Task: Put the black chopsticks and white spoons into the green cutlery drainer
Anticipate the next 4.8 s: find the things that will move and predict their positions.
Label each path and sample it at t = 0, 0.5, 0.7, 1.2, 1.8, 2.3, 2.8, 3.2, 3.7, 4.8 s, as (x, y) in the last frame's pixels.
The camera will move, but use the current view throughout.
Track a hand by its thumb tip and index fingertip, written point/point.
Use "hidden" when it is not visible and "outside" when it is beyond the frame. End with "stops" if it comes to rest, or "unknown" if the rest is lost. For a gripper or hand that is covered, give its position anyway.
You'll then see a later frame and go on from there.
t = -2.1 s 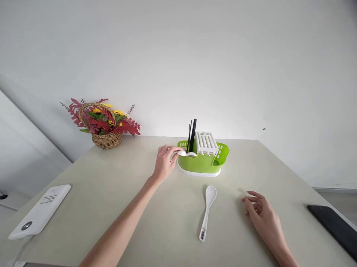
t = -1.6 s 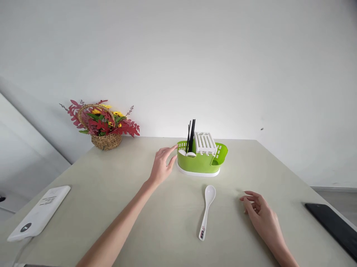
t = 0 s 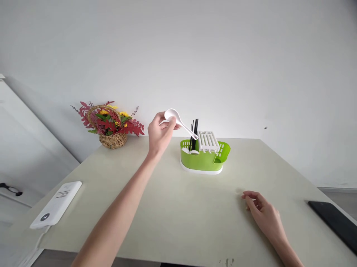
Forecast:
green cutlery drainer: (204, 156) (204, 156) (204, 156) (204, 156) (202, 157) (214, 155) (230, 153) (242, 150) stops
bunch of black chopsticks: (194, 134) (194, 134) (194, 134) (194, 134) (192, 137) (204, 135) (221, 132) (234, 130) stops
white spoon: (186, 151) (186, 151) (186, 151) (186, 151) (185, 151) (202, 151) (219, 148) (233, 145) stops
white spoon: (180, 122) (178, 140) (179, 140) (179, 145) (181, 147) (196, 146) (212, 143) (226, 140) stops
white spoon: (194, 152) (194, 152) (194, 152) (194, 152) (194, 154) (211, 152) (229, 149) (244, 147) stops
left hand: (177, 116)/(173, 116) (179, 139)/(179, 136) (181, 144)/(182, 141) (177, 144)/(180, 142) (165, 167)/(167, 166) (161, 172)/(164, 173) (162, 175)/(166, 175) (162, 175)/(165, 176) (155, 187)/(158, 189) (154, 201)/(151, 187)
right hand: (246, 197)/(244, 196) (246, 197)/(244, 196) (246, 197)/(244, 196) (246, 197)/(245, 196) (209, 171)/(216, 158) (223, 167)/(229, 159) unknown

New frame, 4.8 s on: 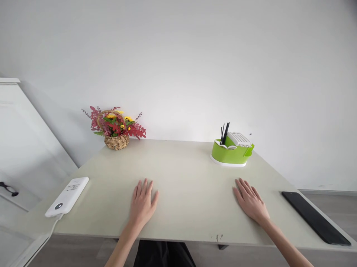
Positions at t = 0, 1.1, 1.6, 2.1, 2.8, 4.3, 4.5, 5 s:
green cutlery drainer: (231, 151) (231, 151) (231, 151) (231, 151) (231, 151) (232, 152) (232, 153) (219, 154)
bunch of black chopsticks: (224, 134) (224, 134) (224, 134) (224, 134) (224, 134) (225, 135) (225, 135) (213, 137)
white spoon: (224, 147) (224, 147) (224, 147) (224, 147) (224, 147) (224, 147) (222, 147) (208, 148)
white spoon: (218, 142) (218, 142) (218, 142) (218, 142) (218, 142) (218, 143) (217, 144) (203, 144)
white spoon: (232, 148) (232, 148) (232, 148) (232, 148) (232, 148) (232, 148) (230, 149) (216, 150)

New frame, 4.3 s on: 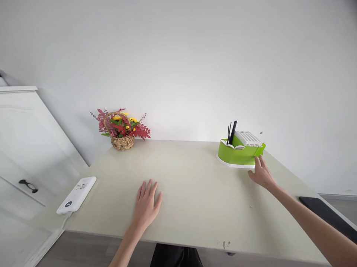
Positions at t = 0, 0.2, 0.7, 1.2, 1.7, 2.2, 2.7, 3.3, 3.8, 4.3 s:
green cutlery drainer: (240, 152) (240, 153) (226, 154) (202, 164) (199, 172) (202, 175) stops
bunch of black chopsticks: (231, 133) (231, 134) (218, 136) (192, 145) (188, 151) (188, 152) (188, 152) (186, 148) (167, 129) (144, 159)
white spoon: (230, 147) (229, 147) (213, 147) (187, 161) (179, 167) stops
white spoon: (224, 142) (223, 143) (208, 144) (181, 156) (174, 161) stops
white spoon: (240, 148) (238, 148) (222, 149) (196, 162) (187, 169) stops
left hand: (160, 195)/(158, 183) (160, 194)/(157, 183) (160, 194)/(157, 183) (160, 193)/(157, 182) (160, 194)/(157, 182) (168, 153)/(171, 154) (196, 142)/(198, 146) (192, 135)/(194, 143) (160, 113)/(164, 118) (147, 143)/(146, 145)
right hand: (249, 169)/(255, 156) (249, 171)/(254, 157) (235, 172)/(239, 160) (218, 187)/(215, 171) (215, 198)/(211, 180) (227, 200)/(231, 191) (229, 196)/(231, 194) (231, 198)/(231, 197) (230, 202)/(231, 199) (229, 203)/(231, 199)

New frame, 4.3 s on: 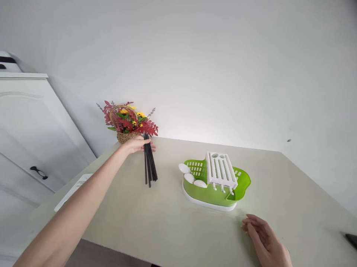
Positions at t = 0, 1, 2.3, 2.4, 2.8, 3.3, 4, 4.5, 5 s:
bunch of black chopsticks: (150, 159) (133, 186) (134, 183) stops
white spoon: (200, 184) (200, 184) (200, 184) (200, 184) (200, 184) (199, 181) (203, 186) (205, 191) (202, 182)
left hand: (153, 141)/(153, 144) (147, 170)/(144, 167) (206, 196)/(201, 174) (208, 198)/(202, 177) (210, 191)/(201, 184) (204, 184)/(200, 183) (208, 188)/(198, 182) (207, 191)/(194, 181) (206, 182)/(196, 177)

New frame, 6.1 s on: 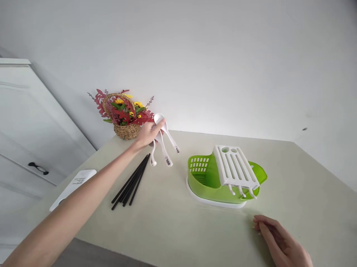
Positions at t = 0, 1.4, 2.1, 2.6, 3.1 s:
green cutlery drainer: (222, 182) (222, 182) (222, 182) (222, 182) (213, 163)
white spoon: (162, 147) (155, 184) (164, 191) stops
white spoon: (167, 133) (163, 174) (171, 180) stops
white spoon: (153, 151) (152, 189) (157, 198) stops
left hand: (166, 121)/(162, 136) (168, 160)/(160, 168) (169, 157)/(164, 159) (264, 157)/(239, 132) (236, 149)/(232, 135)

